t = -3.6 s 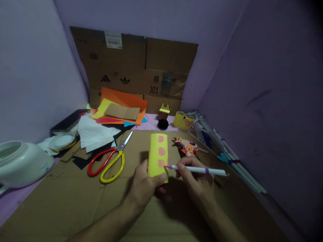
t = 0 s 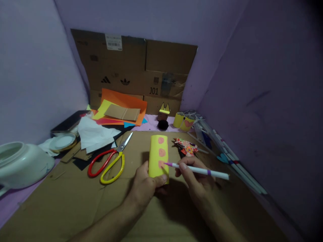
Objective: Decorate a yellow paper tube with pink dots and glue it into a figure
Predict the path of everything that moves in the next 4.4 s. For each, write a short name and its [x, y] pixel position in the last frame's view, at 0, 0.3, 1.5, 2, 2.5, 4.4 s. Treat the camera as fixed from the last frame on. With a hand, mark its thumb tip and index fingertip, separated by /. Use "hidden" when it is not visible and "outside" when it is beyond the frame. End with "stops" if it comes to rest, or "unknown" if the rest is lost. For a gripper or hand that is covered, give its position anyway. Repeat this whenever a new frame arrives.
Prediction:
white marker with pink tip: [197, 170] [193, 172] [195, 170] [194, 171] [191, 172] [205, 196]
right hand: [180, 162]/[178, 169] [176, 165]/[174, 172] [179, 162]/[178, 169] [177, 164]/[176, 172] [175, 165]/[174, 173] [183, 190]/[176, 186]

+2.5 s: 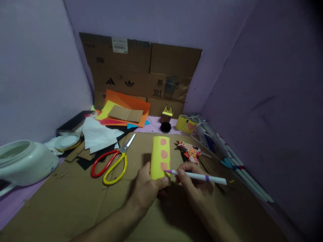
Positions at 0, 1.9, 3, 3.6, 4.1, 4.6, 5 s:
white marker with pink tip: [195, 176] [209, 201] [207, 182] [203, 175] [195, 174] stops
right hand: [179, 168]/[177, 176] [187, 194]/[180, 190] [195, 186]/[188, 178] [185, 168]/[180, 172] [179, 167]/[173, 167] [178, 168]/[173, 171] [179, 167]/[174, 172]

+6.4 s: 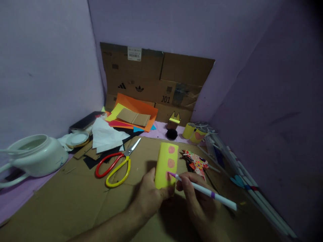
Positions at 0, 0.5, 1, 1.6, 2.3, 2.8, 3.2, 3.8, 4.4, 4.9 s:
white marker with pink tip: [202, 190] [200, 191] [216, 189] [206, 186] [206, 185] [208, 183] [209, 184] [208, 185] [207, 186] [205, 187]
left hand: [182, 187]/[171, 175] [186, 192]/[171, 176] [176, 191]/[170, 176] [177, 193]/[170, 173] [179, 194]/[172, 174] [178, 193]/[170, 175] [178, 191]/[169, 174] stops
right hand: [184, 179]/[178, 183] [181, 181]/[175, 185] [198, 174]/[190, 175] [188, 176]/[182, 172] [188, 175]/[182, 172] [191, 173]/[185, 173] [192, 172]/[185, 175] [191, 172]/[185, 178] [190, 174]/[183, 181] [188, 175]/[180, 180]

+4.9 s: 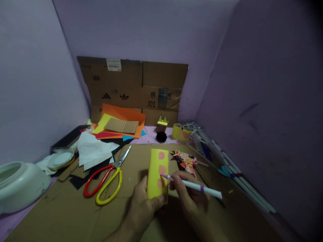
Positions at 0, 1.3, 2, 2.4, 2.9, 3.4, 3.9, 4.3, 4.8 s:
yellow paper tube with pink dots: [158, 175] [160, 176] [158, 174] [158, 175] [159, 175] [158, 174] [171, 192] [169, 181] [168, 194]
white marker with pink tip: [191, 185] [192, 184] [193, 183] [195, 180] [193, 182] [196, 181] [198, 171] [200, 169] [198, 178]
left hand: [171, 194]/[164, 181] [169, 197]/[164, 181] [169, 195]/[162, 180] [169, 196]/[162, 181] [170, 198]/[163, 181] [169, 196]/[163, 181] [163, 214]/[171, 203] [172, 208]/[169, 186] [180, 221]/[172, 202]
right hand: [175, 177]/[170, 183] [175, 174]/[171, 180] [177, 175]/[173, 181] [180, 172]/[175, 179] [177, 174]/[173, 177] [183, 172]/[178, 171] [188, 165]/[181, 158] [187, 164]/[189, 156] [180, 168]/[182, 157]

